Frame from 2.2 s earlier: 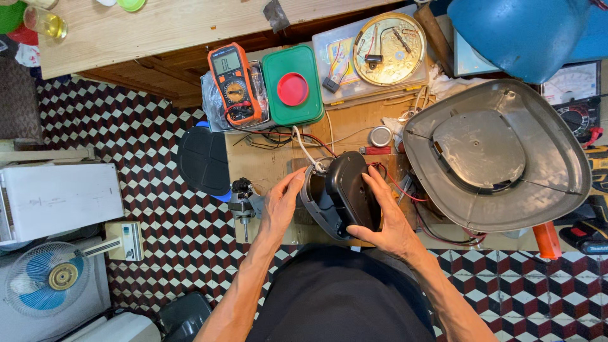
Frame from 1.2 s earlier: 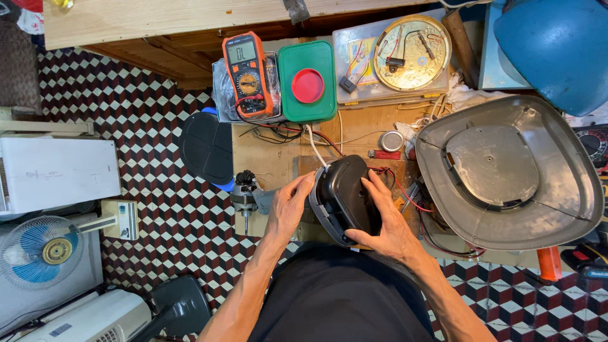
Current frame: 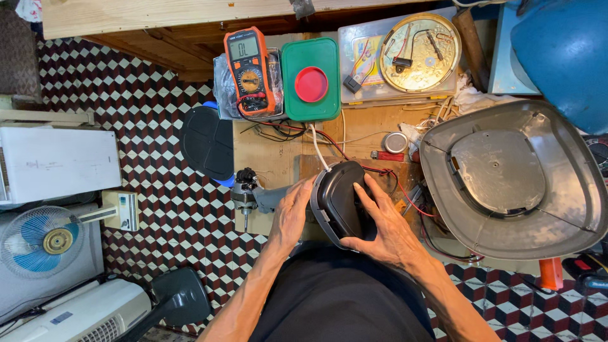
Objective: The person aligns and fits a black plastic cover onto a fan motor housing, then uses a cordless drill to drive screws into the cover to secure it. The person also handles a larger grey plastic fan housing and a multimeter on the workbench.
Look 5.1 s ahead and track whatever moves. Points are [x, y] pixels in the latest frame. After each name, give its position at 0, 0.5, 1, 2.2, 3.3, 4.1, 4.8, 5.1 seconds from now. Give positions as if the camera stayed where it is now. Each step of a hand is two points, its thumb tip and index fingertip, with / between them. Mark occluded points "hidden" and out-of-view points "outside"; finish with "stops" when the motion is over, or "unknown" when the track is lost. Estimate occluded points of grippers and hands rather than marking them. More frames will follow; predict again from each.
black plastic cover: [346, 200] [347, 202] [347, 202] [351, 203] [357, 219] [352, 215] [345, 214] [343, 218]
grey fan body with motor and cord: [313, 203] [315, 203] [316, 204] [320, 208] [319, 211] [322, 212] [319, 220] [279, 204]
left hand: [305, 182]/[317, 176] [307, 181]/[317, 176] [310, 191]/[317, 180] [317, 196]/[320, 177] [324, 165]/[344, 172] [329, 177]/[336, 168] [319, 181]/[332, 172] [331, 198]/[327, 179]
right hand: [344, 245]/[357, 184] [347, 244]/[359, 185] [348, 244]/[359, 184] [354, 248]/[363, 185] [353, 266]/[365, 202] [347, 259]/[358, 196] [344, 262]/[352, 199] [341, 267]/[350, 204]

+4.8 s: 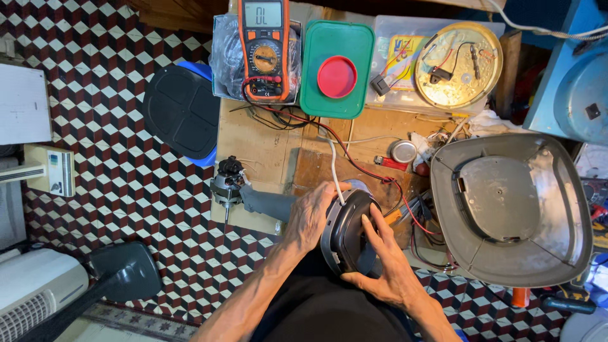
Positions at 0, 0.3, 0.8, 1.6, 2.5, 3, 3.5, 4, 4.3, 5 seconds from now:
black plastic cover: [352, 230] [352, 236] [347, 242] [327, 243] [283, 234] [236, 225] [181, 179] [144, 176] [147, 177] [154, 211]
grey fan body with motor and cord: [327, 236] [285, 215] [292, 221] [286, 223] [232, 243] [181, 243] [130, 204] [99, 208] [109, 210] [126, 236]
left hand: [332, 194]/[345, 184] [346, 217]/[338, 191] [348, 229]/[339, 186] [321, 236]/[310, 182] [290, 279]/[266, 244] [238, 271]/[210, 228] [162, 219]/[165, 184] [129, 245]/[147, 200] [142, 245]/[149, 206] [208, 285]/[154, 221]
right hand: [345, 280]/[362, 216] [342, 284]/[359, 221] [333, 289]/[353, 230] [357, 238]/[339, 222] [315, 241]/[303, 226] [267, 228]/[263, 207] [209, 178]/[217, 167] [173, 186]/[182, 166] [174, 189]/[184, 155] [218, 270]/[167, 231]

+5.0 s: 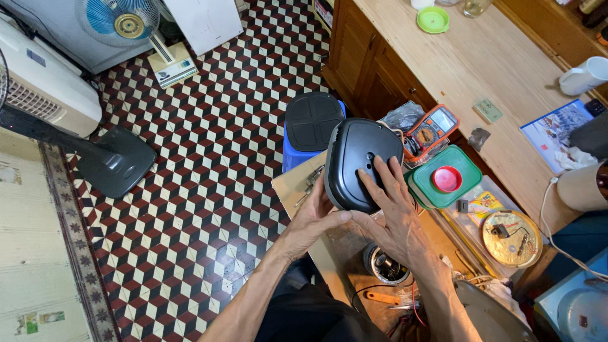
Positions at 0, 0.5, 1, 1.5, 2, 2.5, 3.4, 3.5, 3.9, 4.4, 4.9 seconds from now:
black plastic cover: [368, 161] [360, 163] [359, 169] [353, 181] [334, 204] [346, 218] [391, 256] [398, 259] [399, 273] [392, 278] [392, 273]
grey fan body with motor and cord: [332, 157] [324, 158] [323, 165] [319, 169] [304, 188] [314, 199] [364, 223] [368, 229] [372, 236] stops
left hand: [348, 216]/[333, 165] [348, 222]/[328, 167] [340, 221]/[327, 169] [338, 208]/[330, 182] [317, 221]/[318, 210] [332, 240]/[328, 232] [395, 274]/[372, 243] [401, 277]/[377, 247] [400, 292]/[380, 253] [389, 297]/[377, 251] [389, 291]/[378, 247]
right hand: [354, 216]/[361, 174] [352, 217]/[362, 175] [354, 228]/[355, 189] [394, 200]/[370, 192] [341, 231]/[346, 214] [368, 240]/[356, 231] [443, 300]/[431, 284] [470, 311]/[463, 301] [498, 261]/[499, 254] [485, 257]/[488, 254] [474, 311]/[469, 305]

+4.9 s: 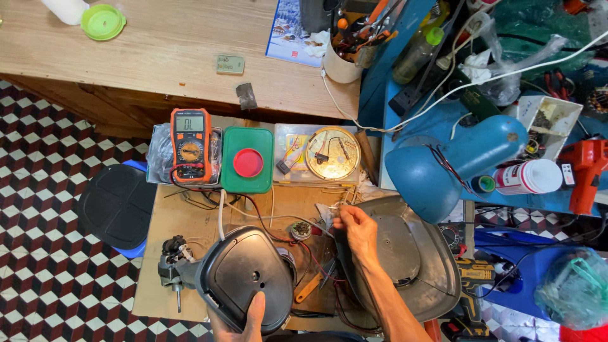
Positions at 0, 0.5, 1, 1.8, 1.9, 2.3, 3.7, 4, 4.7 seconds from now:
black plastic cover: [251, 277] [245, 277] [249, 288] [216, 290] [214, 290] [198, 290] [228, 298] [233, 310] [235, 317]
grey fan body with motor and cord: [199, 276] [194, 281] [198, 291] [159, 303] [157, 303] [144, 315] [186, 291] [192, 301] [198, 306]
small metal screw: [339, 205] [328, 234] [293, 248] [271, 301] [265, 298] [232, 292] hidden hidden hidden
left hand: [259, 296]/[222, 271] [254, 297]/[219, 276] [256, 309]/[228, 288] [221, 312]/[195, 293] [218, 311]/[193, 292] [202, 311]/[185, 292] [244, 315]/[221, 293] [253, 327]/[222, 307] [256, 337]/[223, 316]
right hand: [343, 212]/[340, 209] [335, 240]/[333, 238] [324, 251]/[307, 240] [282, 291]/[278, 288] [273, 296]/[268, 291] [240, 295]/[235, 288] [219, 269]/[221, 263] [226, 283]/[233, 276] [233, 293]/[244, 287]

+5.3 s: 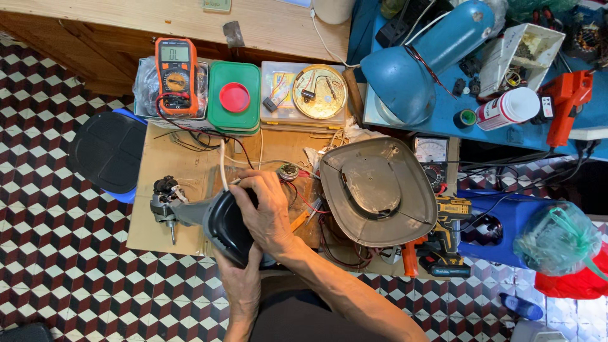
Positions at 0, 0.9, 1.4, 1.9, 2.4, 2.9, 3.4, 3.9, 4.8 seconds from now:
black plastic cover: [236, 226] [241, 200] [182, 213] [186, 209] [188, 210] [190, 208] [182, 212] [173, 204] [218, 207]
grey fan body with motor and cord: [201, 216] [196, 203] [128, 228] [133, 221] [135, 221] [136, 220] [127, 236] [121, 230] [166, 206]
large grey plastic fan base: [377, 191] [377, 191] [377, 191] [377, 191] [377, 191] [377, 191] [377, 191] [374, 190] [263, 13]
small metal screw: hidden [267, 210] [218, 219] [194, 215] [192, 216] hidden hidden hidden hidden
left hand: [259, 243]/[226, 229] [248, 220]/[220, 201] [188, 235]/[173, 220] [192, 231]/[176, 217] [193, 232]/[178, 217] [196, 233]/[177, 215] [194, 238]/[167, 213] [180, 227]/[153, 207] [217, 219]/[192, 201]
right hand: [233, 190]/[241, 185] [272, 214]/[272, 206] [222, 224]/[222, 212] [197, 219]/[198, 210] [207, 231]/[201, 209] [209, 236]/[195, 214] [440, 220]/[445, 222] [406, 224]/[401, 219] [282, 35]/[275, 39]

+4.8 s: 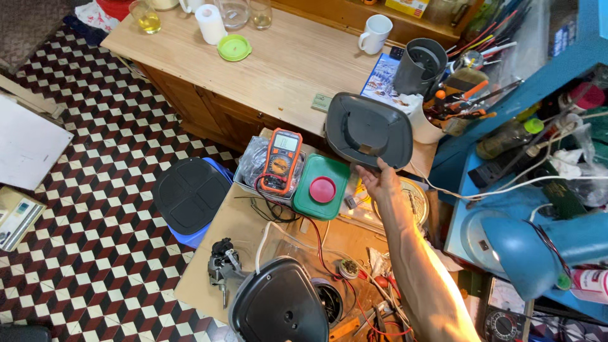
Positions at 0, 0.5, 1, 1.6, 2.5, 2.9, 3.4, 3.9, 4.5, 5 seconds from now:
black plastic cover: [282, 306] [278, 297] [274, 307] [296, 311] [294, 316] [284, 317] [291, 313] [284, 314] [282, 313] [286, 315]
grey fan body with motor and cord: [236, 290] [231, 284] [223, 316] [252, 323] [250, 317] [238, 315] [243, 313] [236, 315] [234, 313] [239, 315]
left hand: [281, 322]/[258, 289] [275, 309]/[259, 282] outside/[253, 299] [298, 341]/[275, 302] outside/[285, 308] outside/[274, 308] [290, 341]/[269, 301] outside/[268, 306] outside/[269, 307] outside/[273, 310]
right hand: [380, 151]/[371, 152] [400, 170]/[407, 169] outside outside outside outside outside outside outside outside

